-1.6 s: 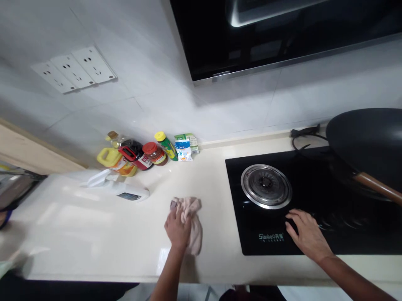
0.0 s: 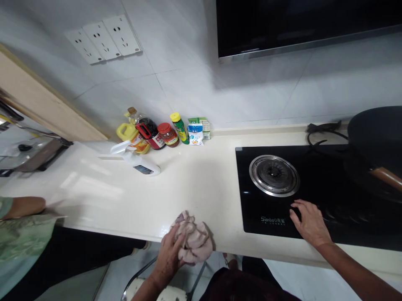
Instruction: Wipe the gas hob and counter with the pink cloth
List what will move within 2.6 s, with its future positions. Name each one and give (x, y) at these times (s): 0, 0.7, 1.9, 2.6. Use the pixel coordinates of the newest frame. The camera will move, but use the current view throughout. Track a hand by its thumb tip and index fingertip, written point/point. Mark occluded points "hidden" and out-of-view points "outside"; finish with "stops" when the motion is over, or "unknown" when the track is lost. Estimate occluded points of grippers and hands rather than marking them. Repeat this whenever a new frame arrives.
pink cloth: (193, 239) (233, 249) (259, 255) (255, 206)
left hand: (188, 255)/(186, 233) (224, 251)/(226, 243) (245, 249)/(250, 238) (237, 222)/(235, 209)
right hand: (291, 211)/(291, 207) (290, 209)/(290, 206) (294, 207)/(290, 205) (296, 202)/(290, 199)

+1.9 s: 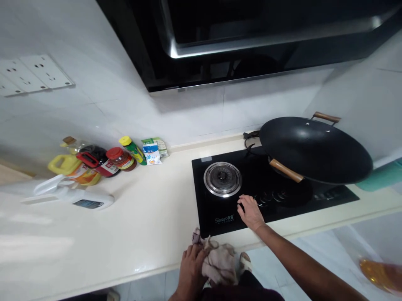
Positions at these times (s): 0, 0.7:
pink cloth: (218, 260) (211, 212)
left hand: (206, 259)/(209, 246) (195, 234)/(193, 221)

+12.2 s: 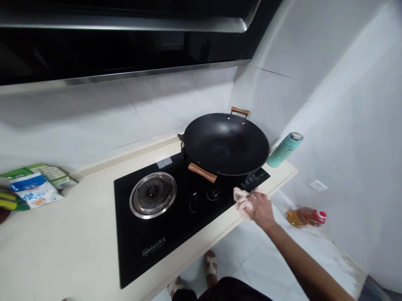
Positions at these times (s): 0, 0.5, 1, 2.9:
pink cloth: (244, 201) (222, 216) (166, 265) (191, 178)
right hand: (245, 206)/(245, 198) (217, 231)/(219, 217) (163, 260)/(163, 254) (191, 188)/(190, 178)

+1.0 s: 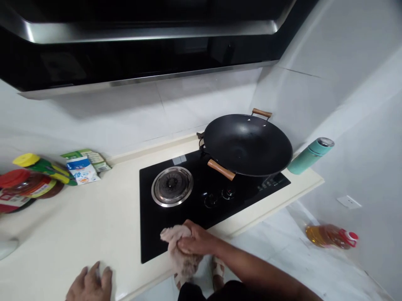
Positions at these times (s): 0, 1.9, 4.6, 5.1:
pink cloth: (181, 249) (206, 174) hidden hidden
right hand: (179, 244)/(178, 239) (206, 184)/(205, 174) unknown

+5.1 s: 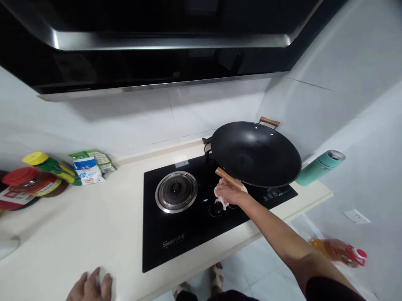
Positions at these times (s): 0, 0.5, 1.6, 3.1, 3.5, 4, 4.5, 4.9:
pink cloth: hidden (212, 194) (168, 241) (188, 217) (150, 241) (145, 252) (223, 234) (261, 216)

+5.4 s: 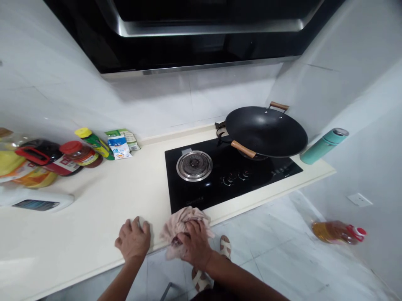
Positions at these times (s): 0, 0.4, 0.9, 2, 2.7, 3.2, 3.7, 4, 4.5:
pink cloth: (185, 229) (228, 217) (244, 210) (175, 240) (201, 199) (135, 260) (213, 223) (226, 221) (186, 210)
left hand: (143, 222)/(137, 219) (143, 222)/(138, 219) (143, 225)/(138, 220) (141, 289)/(144, 278) outside/(148, 297) outside (155, 294)/(158, 286) (158, 297)/(161, 288) (148, 300)/(154, 291)
right hand: (178, 249)/(181, 233) (238, 214)/(232, 213) (248, 208)/(244, 203) (176, 221)/(173, 223) (194, 194)/(203, 184) (132, 279)/(123, 272) (221, 227)/(210, 230) (229, 225)/(221, 218) (195, 206)/(201, 191)

